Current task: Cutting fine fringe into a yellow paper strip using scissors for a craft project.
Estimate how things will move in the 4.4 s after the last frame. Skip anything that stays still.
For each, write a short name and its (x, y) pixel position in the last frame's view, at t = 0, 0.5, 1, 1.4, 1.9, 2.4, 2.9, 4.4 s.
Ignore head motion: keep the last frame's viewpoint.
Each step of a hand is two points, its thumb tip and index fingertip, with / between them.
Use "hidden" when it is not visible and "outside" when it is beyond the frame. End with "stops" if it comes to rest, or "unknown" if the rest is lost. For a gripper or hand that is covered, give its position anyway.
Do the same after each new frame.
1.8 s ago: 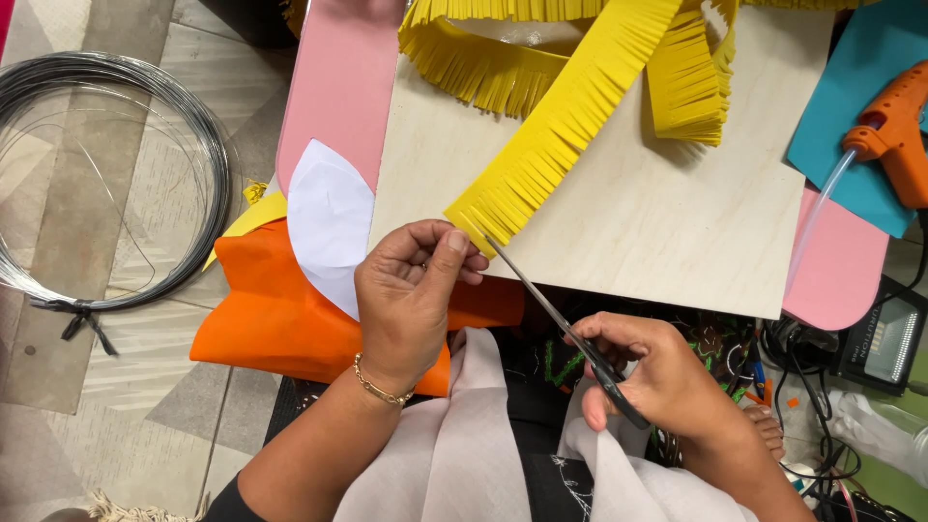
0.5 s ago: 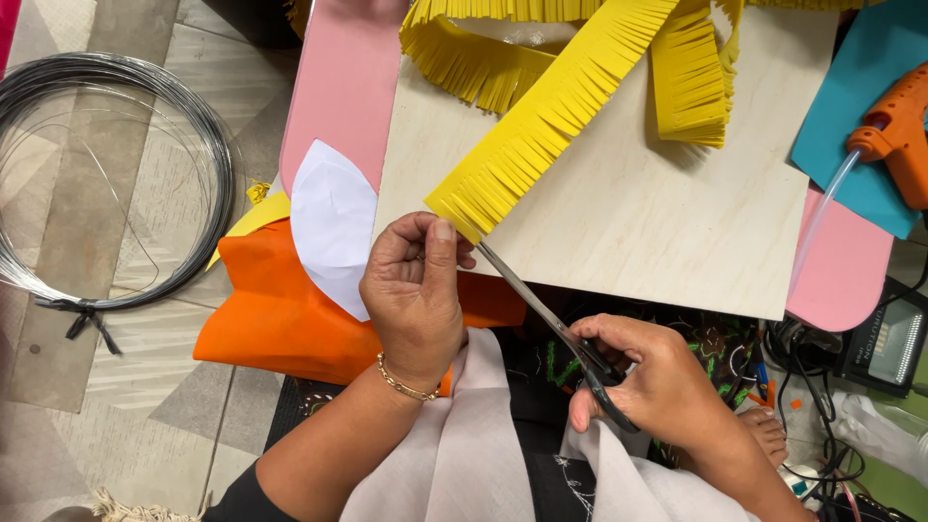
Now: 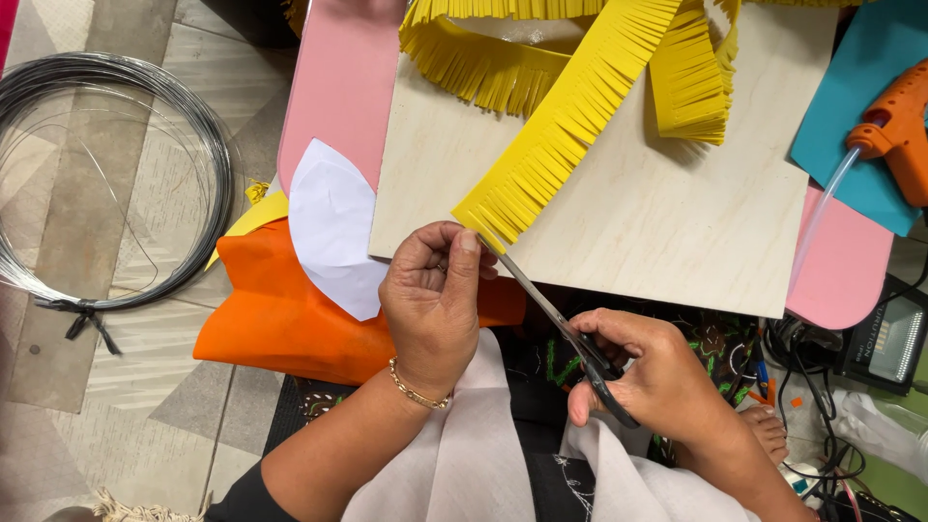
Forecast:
black-handled scissors: (563, 325) (567, 326) (570, 329) (570, 329) (568, 331) (590, 349) (595, 338) (684, 261)
fringed yellow strip: (580, 104) (584, 104) (595, 112) (595, 113) (595, 113) (530, 42) (480, 64) (480, 64)
left hand: (473, 242)/(471, 233) (479, 247)/(476, 241) (494, 258)/(494, 249) (477, 243)/(480, 233) (471, 240)/(472, 238) (358, 135)/(358, 134) (571, 105)/outside (720, 394)/(660, 228)
right hand: (557, 421)/(567, 345) (570, 412)/(572, 354) (583, 392)/(575, 354) (582, 398)/(572, 358) (568, 410)/(569, 362) (595, 399)/(586, 365) (568, 399)/(580, 355) (685, 318)/(716, 249)

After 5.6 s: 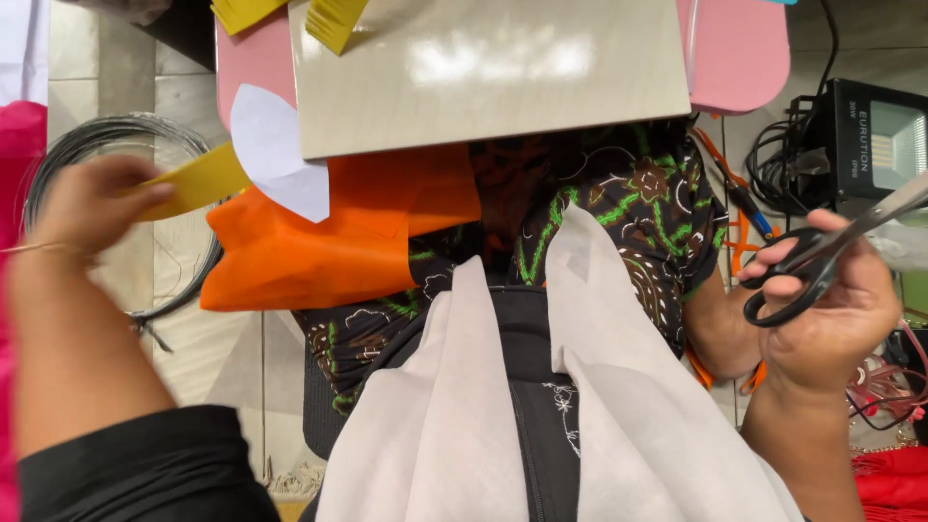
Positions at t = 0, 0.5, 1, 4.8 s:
black-handled scissors: (853, 232) (839, 232) (832, 135) hidden
plain yellow strip: (200, 180) (141, 215) (43, 273) hidden
orange sheet: (341, 239) (341, 239) (341, 239) (33, 123)
right hand: (779, 273)/(819, 219) (850, 225)/(835, 241) (712, 228)/(790, 85) unknown

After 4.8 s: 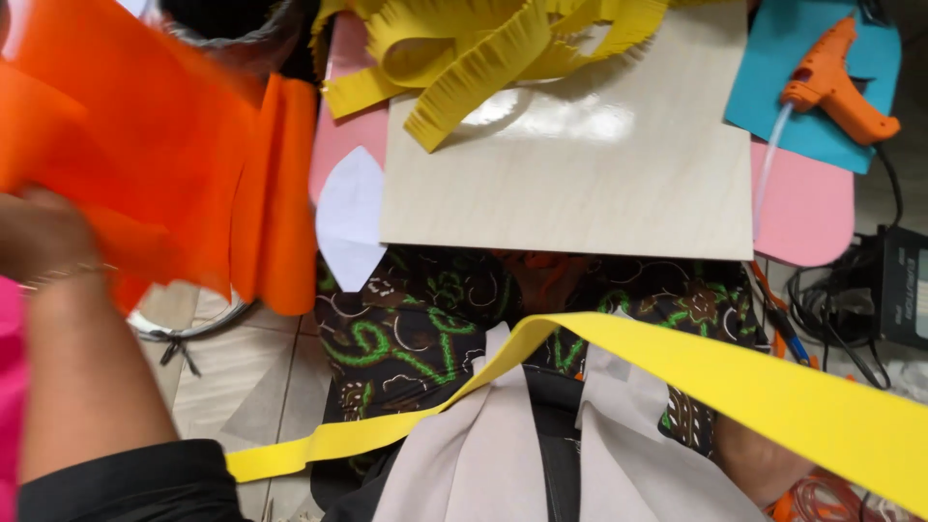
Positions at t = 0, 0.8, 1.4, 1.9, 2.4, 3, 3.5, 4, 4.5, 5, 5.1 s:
black-handled scissors: hidden hidden hidden outside (548, 213) (531, 211) (592, 267) (581, 262) (592, 247) (602, 279) (608, 291)
plain yellow strip: hidden hidden (469, 24) (459, 172) (512, 156) (489, 133) (572, 192) (553, 201) (556, 190) (579, 211) (582, 224)
orange sheet: (152, 167) (208, 251) stops
left hand: (71, 155)/(45, 153) (516, 309)/(509, 150) unknown

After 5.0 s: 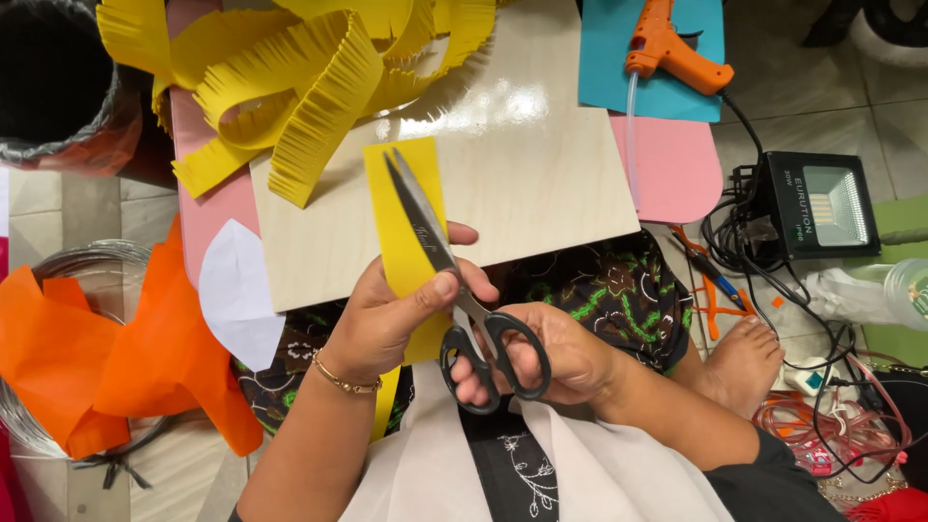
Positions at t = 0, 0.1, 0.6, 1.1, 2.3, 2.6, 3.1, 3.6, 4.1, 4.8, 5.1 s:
black-handled scissors: (458, 290) (468, 300) (462, 289) (459, 310) (420, 338) (448, 351) (498, 319) (517, 300) (431, 277) (467, 306) (463, 280)
plain yellow strip: (410, 232) (420, 243) (410, 239) (416, 258) (358, 267) (408, 281) (404, 286) (371, 283) (414, 271) (430, 309) (421, 293)
left hand: (446, 282)/(466, 234) (457, 290)/(476, 244) (452, 283)/(473, 238) (450, 296)/(473, 261) (401, 320)/(423, 263) (435, 336)/(460, 294) (401, 298)/(415, 262) (386, 289)/(343, 218) (461, 309)/(449, 307) (456, 349)/(455, 373) (462, 336)/(454, 354)
right hand: (526, 357)/(474, 349) (535, 358)/(474, 360) (514, 341)/(468, 316) (508, 368)/(474, 325) (515, 331)/(487, 348) (518, 417)/(465, 401) (527, 376)/(497, 315) (522, 348)/(527, 287) (492, 323)/(487, 285) (526, 295)/(526, 301) (516, 297)/(516, 307)

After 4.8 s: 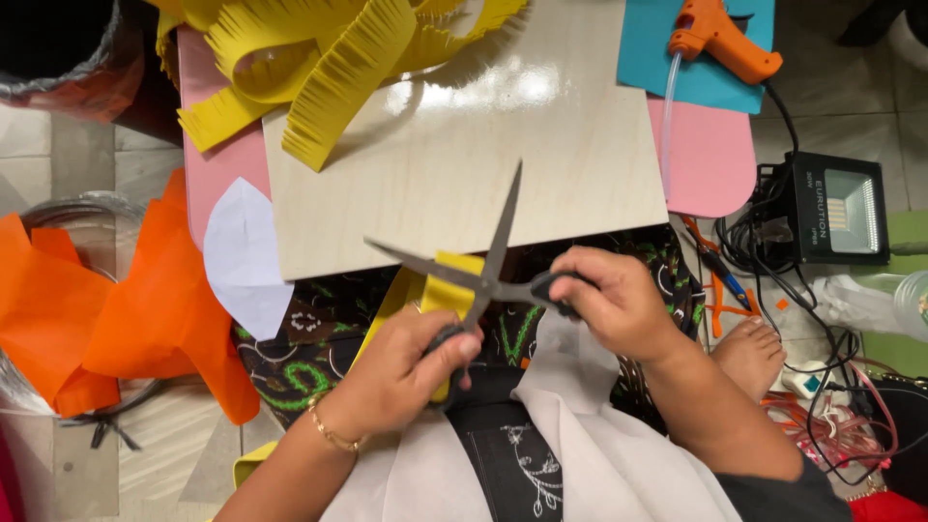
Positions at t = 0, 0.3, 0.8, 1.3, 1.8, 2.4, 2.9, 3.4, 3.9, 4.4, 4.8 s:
black-handled scissors: (486, 289) (484, 262) (469, 253) (384, 228) (446, 219) (475, 259) (546, 317) (521, 342) (512, 332) stops
plain yellow strip: (450, 290) (441, 272) (445, 261) (379, 252) (425, 245) (428, 266) (397, 292) (373, 299) (383, 298) (399, 307) (400, 313)
left hand: (476, 333)/(470, 357) (482, 320)/(470, 338) (478, 302)/(477, 329) (409, 277)/(428, 298) (460, 260)/(474, 289) (496, 313)/(489, 290) (408, 299)/(414, 267) (389, 297)/(399, 277) (407, 305)/(411, 299) (421, 316)/(432, 307) (424, 320)/(437, 309)
right hand: (546, 282)/(543, 288) (536, 284)/(534, 294) (515, 287)/(498, 306) (680, 303)/(682, 267) (649, 270)/(646, 267) (467, 324)/(485, 262) (563, 408)/(539, 308) (543, 419)/(519, 347) (530, 400)/(524, 347) stops

